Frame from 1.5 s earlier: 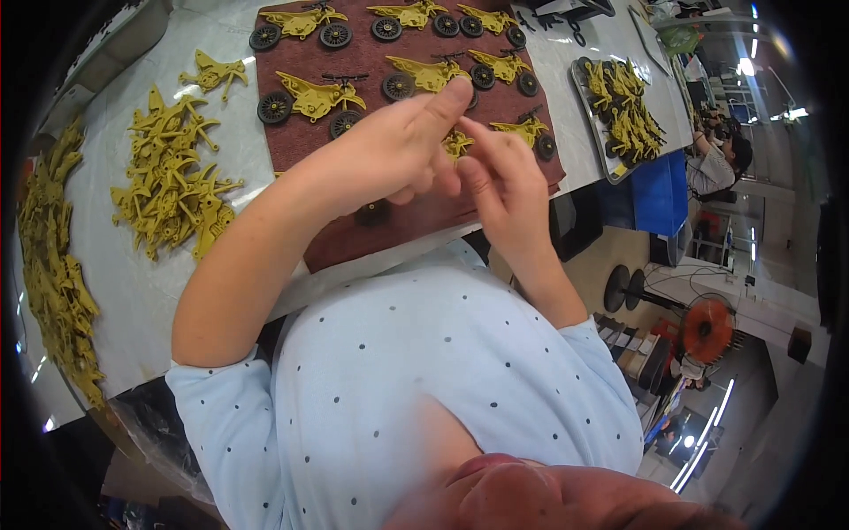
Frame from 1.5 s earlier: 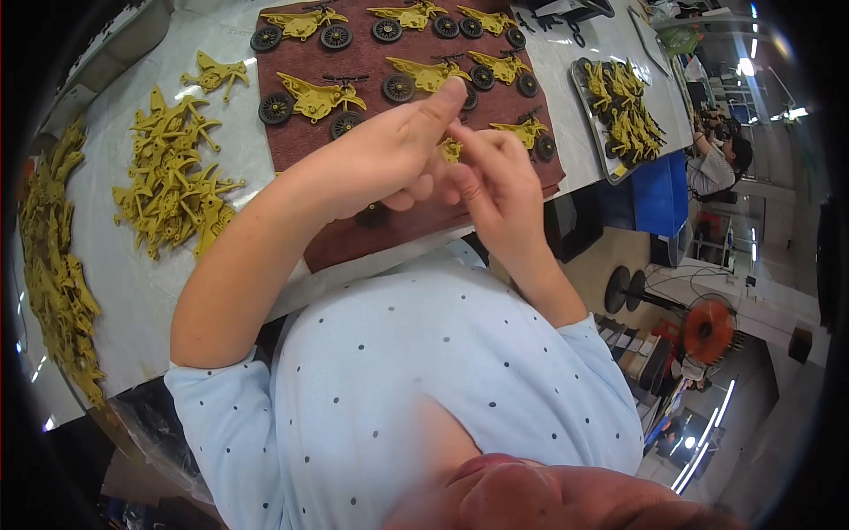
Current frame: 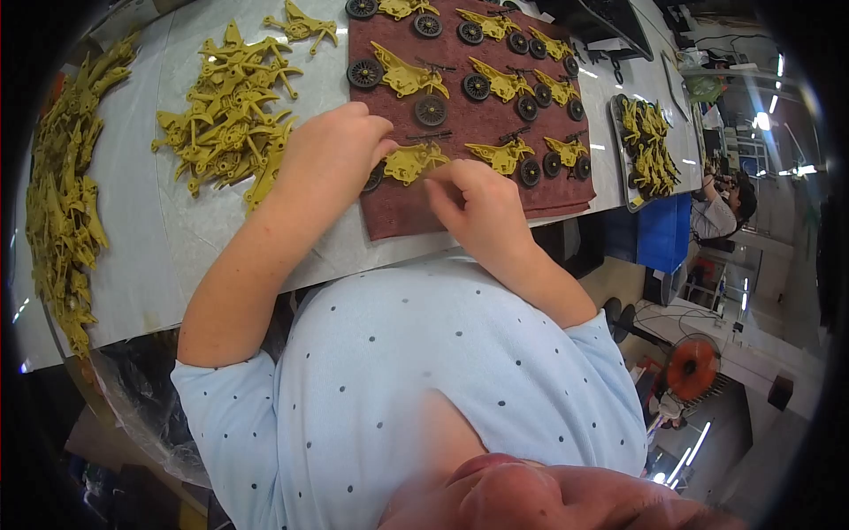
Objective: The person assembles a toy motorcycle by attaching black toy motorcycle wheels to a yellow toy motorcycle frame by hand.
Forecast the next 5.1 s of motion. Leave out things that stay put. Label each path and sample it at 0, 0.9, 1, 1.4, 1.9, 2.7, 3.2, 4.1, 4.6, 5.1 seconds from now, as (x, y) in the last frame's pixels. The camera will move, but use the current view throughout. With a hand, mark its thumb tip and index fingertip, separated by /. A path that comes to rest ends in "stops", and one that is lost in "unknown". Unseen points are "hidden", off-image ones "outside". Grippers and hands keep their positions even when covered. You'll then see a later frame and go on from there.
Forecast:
left hand: (387, 142)/(384, 129) (389, 153)/(380, 148) (389, 152)/(380, 147) (388, 152)/(378, 149) (385, 157)/(383, 155) (388, 161)/(380, 158) (388, 155)/(380, 150) (401, 88)/(423, 119) (398, 58)/(399, 49) (393, 68)/(375, 59)
right hand: (432, 187)/(435, 177) (405, 193)/(415, 188) (408, 192)/(416, 187) (422, 200)/(433, 195) (422, 196)/(435, 195) (423, 201)/(437, 202) (419, 200)/(432, 205) (407, 137)/(403, 116) (433, 106)/(423, 89) (448, 96)/(437, 80)

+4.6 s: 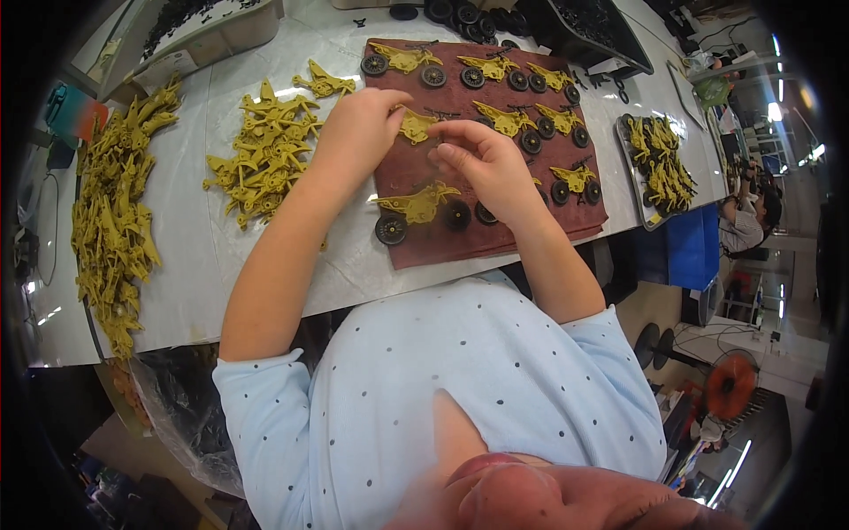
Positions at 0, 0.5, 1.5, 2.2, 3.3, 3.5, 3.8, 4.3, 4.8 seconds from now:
left hand: (407, 110)/(408, 101) (407, 118)/(391, 111) (408, 125)/(392, 120) (407, 125)/(395, 121) (426, 53)/(445, 98) (462, 70)/(463, 100) (474, 108)/(473, 100) (485, 117)/(473, 113) (484, 116)/(472, 114)
right hand: (439, 151)/(430, 137) (452, 141)/(442, 127) (435, 144)/(443, 144) (432, 140)/(441, 143) (441, 135)/(437, 118) (473, 125)/(471, 111) (519, 123)/(514, 113) (517, 138)/(519, 135) (505, 144)/(509, 141)

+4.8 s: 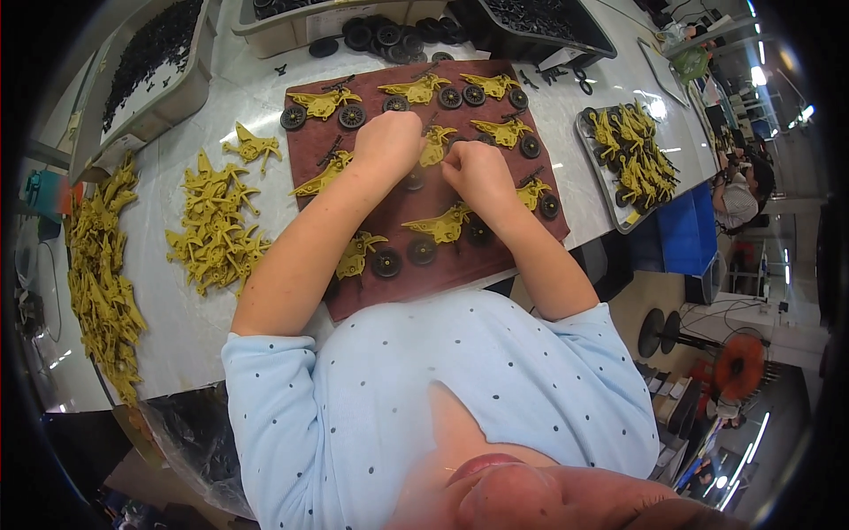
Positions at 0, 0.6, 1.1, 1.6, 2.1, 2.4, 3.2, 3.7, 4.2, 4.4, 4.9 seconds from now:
left hand: (420, 143)/(408, 142) (443, 117)/(414, 120) (455, 84)/(475, 143) (487, 105)/(488, 132) (508, 109)/(510, 140) (483, 122)/(472, 118) (489, 134)/(477, 128) (504, 129)/(484, 126) (515, 59)/(508, 96) (523, 61)/(507, 85) (478, 75)/(472, 69)
right hand: (446, 169)/(451, 164) (462, 153)/(464, 146) (454, 163)/(451, 140) (526, 127)/(523, 123) (536, 131)/(533, 129) (518, 142)/(523, 138) (514, 157)/(519, 156) (518, 160)/(522, 158) (505, 119)/(500, 104) (506, 118)/(502, 109) (523, 100)/(520, 97)

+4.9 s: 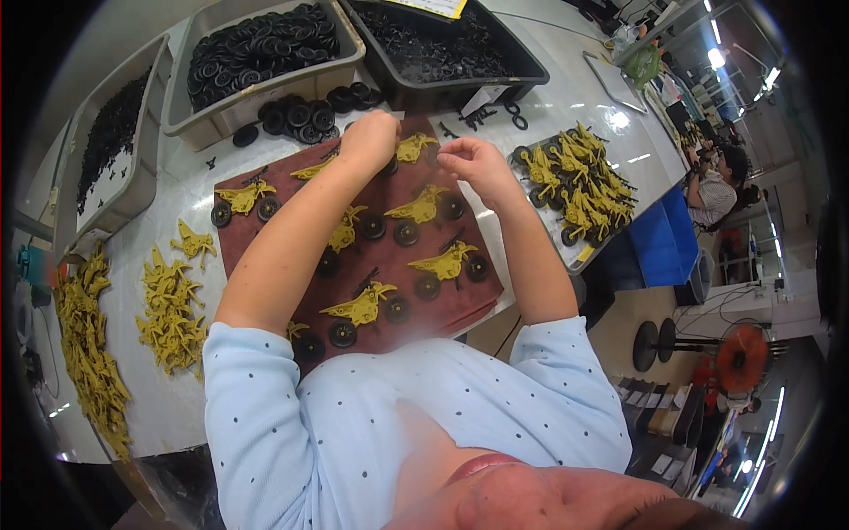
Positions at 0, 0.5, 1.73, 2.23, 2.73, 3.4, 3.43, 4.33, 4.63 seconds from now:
left hand: (397, 136)/(392, 130) (403, 141)/(392, 139) (395, 135)/(391, 136) (377, 75)/(407, 114) (345, 86)/(381, 118) (325, 167)/(319, 161) (327, 168)/(320, 161) (334, 161)/(326, 161) (336, 157)/(323, 157)
right hand: (439, 157)/(438, 153) (438, 145)/(433, 136) (420, 155)/(428, 159) (391, 126)/(387, 107) (366, 165)/(366, 154) (363, 173)/(367, 167) (360, 173)/(365, 168) (359, 167)/(359, 165) (362, 166)/(367, 164)

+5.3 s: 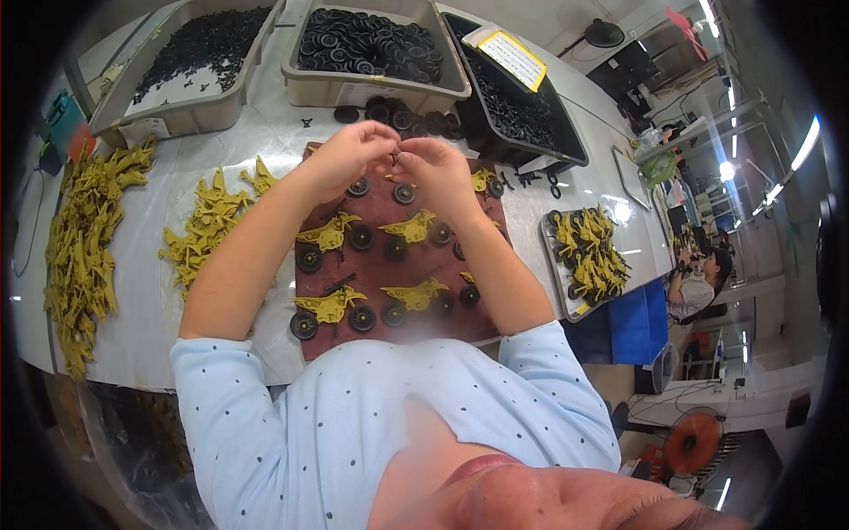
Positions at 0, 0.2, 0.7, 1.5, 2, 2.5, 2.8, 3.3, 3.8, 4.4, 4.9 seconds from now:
left hand: (394, 138)/(400, 141) (379, 148)/(380, 149) (333, 150)/(335, 143) (331, 161)/(325, 154) (332, 157)/(331, 155) (331, 159)/(332, 157) (333, 158)/(334, 156) (336, 158)/(337, 157) (311, 157)/(308, 152) (233, 276)/(207, 230) (264, 318)/(245, 284)
right hand: (402, 152)/(398, 146) (386, 156)/(387, 146) (365, 160)/(362, 154) (349, 180)/(355, 180) (359, 178)/(363, 175) (356, 180)/(361, 176) (350, 178)/(356, 173) (432, 173)/(432, 182) (585, 270)/(588, 264) (585, 263)/(589, 253) (552, 267)/(554, 259)

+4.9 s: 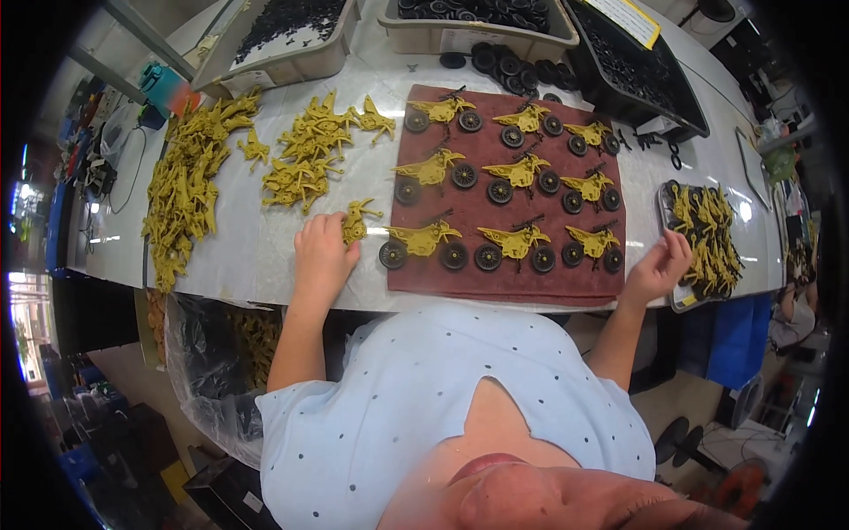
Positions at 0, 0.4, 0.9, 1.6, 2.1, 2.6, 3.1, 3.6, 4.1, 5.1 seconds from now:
yellow plastic motorcycle frame half: (354, 223) (416, 242) (431, 239) (426, 238) (419, 241) (417, 241) (420, 234) (417, 236) (428, 235) (433, 261)
left hand: (358, 248)/(343, 215) (390, 261)/(400, 227) (410, 257)/(423, 230) (410, 260)/(421, 234) (409, 262)/(418, 234) (410, 261)/(418, 239) (411, 253)/(419, 228) (413, 248)/(415, 225) (417, 255)/(419, 232) (403, 263)/(411, 240)
right hand: (664, 239)/(667, 230) (495, 244)/(486, 229) (471, 256)/(466, 238) (446, 273)/(433, 250) (442, 269)/(429, 250) (443, 267)/(430, 250) (446, 267)/(433, 241) (434, 243)/(427, 226) (432, 267)/(438, 254) (433, 268)/(440, 214)

